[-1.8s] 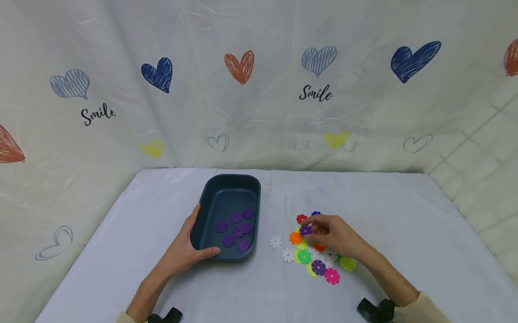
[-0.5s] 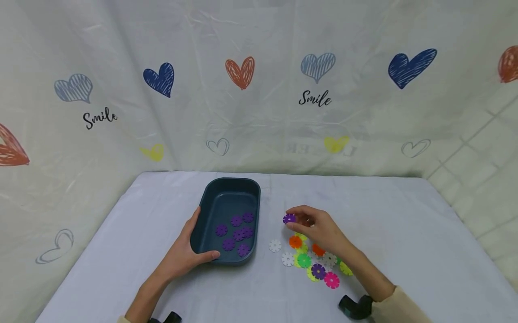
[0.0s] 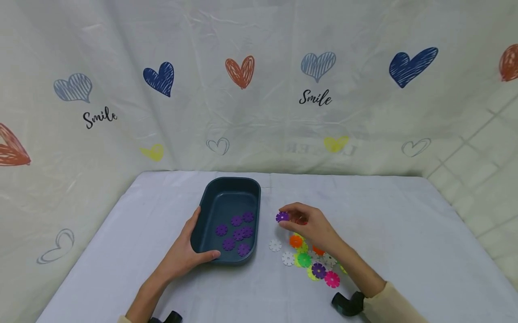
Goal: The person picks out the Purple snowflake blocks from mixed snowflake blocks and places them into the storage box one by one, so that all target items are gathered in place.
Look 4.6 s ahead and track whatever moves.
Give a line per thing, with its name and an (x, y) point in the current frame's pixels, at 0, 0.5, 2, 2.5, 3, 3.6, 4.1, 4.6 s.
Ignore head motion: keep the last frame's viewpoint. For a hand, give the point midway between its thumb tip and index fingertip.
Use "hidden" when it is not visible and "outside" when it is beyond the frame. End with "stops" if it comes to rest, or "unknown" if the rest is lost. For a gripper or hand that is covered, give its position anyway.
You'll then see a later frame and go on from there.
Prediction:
purple snowflake block: (282, 217) (275, 218) (263, 210) (258, 207) (256, 205) (254, 201) (254, 198) (253, 196)
right hand: (286, 220) (280, 220) (267, 211) (262, 208) (260, 206) (258, 202) (258, 199) (256, 197)

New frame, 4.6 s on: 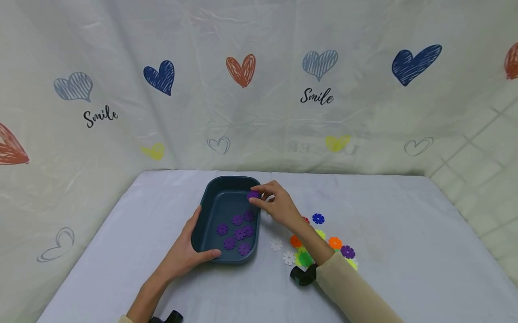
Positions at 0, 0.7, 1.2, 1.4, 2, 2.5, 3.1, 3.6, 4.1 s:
purple snowflake block: (253, 196) (239, 204) stops
right hand: (257, 196) (257, 192) (269, 195) (273, 195) (284, 197) (292, 201) (305, 207) (311, 213) (314, 223)

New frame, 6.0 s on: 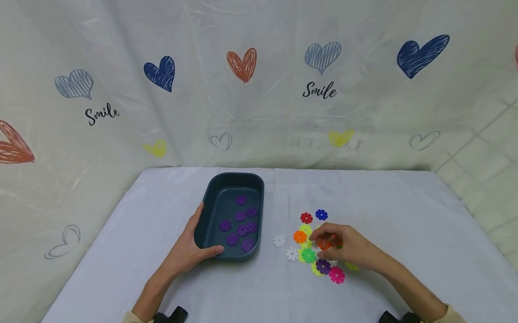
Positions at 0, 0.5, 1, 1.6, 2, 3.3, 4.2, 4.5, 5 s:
purple snowflake block: (324, 266) (324, 266) (324, 265) (321, 264) (321, 264) (315, 251) (310, 229) (306, 226) (300, 226)
right hand: (322, 251) (324, 264) (330, 270) (328, 266) (327, 267) (322, 253) (317, 232) (313, 229) (308, 228)

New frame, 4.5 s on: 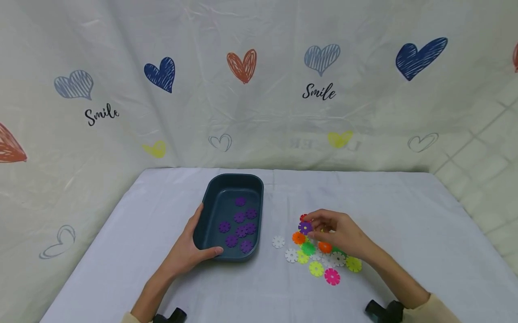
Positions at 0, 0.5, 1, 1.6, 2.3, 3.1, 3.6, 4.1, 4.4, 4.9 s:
purple snowflake block: (305, 227) (299, 227) (295, 224) (287, 216) (278, 208) (271, 204) (266, 201) (263, 200) (260, 199) (255, 199)
right hand: (313, 230) (307, 229) (302, 226) (295, 219) (286, 211) (279, 206) (274, 202) (269, 201) (267, 200) (262, 200)

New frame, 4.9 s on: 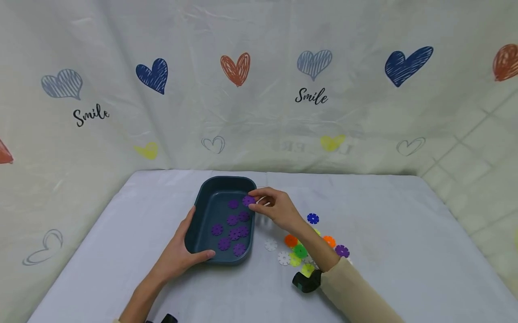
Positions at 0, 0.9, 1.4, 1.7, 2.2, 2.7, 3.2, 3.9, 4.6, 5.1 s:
right hand: (256, 202) (253, 197) (255, 192) (258, 192) (267, 195) (276, 199) (288, 201) (308, 211) (319, 218) (327, 220)

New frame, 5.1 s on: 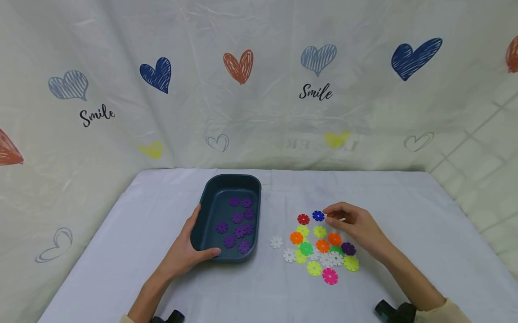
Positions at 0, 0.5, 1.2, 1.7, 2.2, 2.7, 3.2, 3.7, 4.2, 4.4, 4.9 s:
purple snowflake block: (348, 249) (348, 249) (348, 249) (348, 249) (348, 249) (347, 247) (348, 248) (347, 246) (345, 242) (343, 239) (331, 231)
right hand: (333, 218) (342, 223) (351, 230) (354, 235) (355, 247) (353, 249) (354, 250) (352, 251) (349, 247) (347, 244) (336, 235)

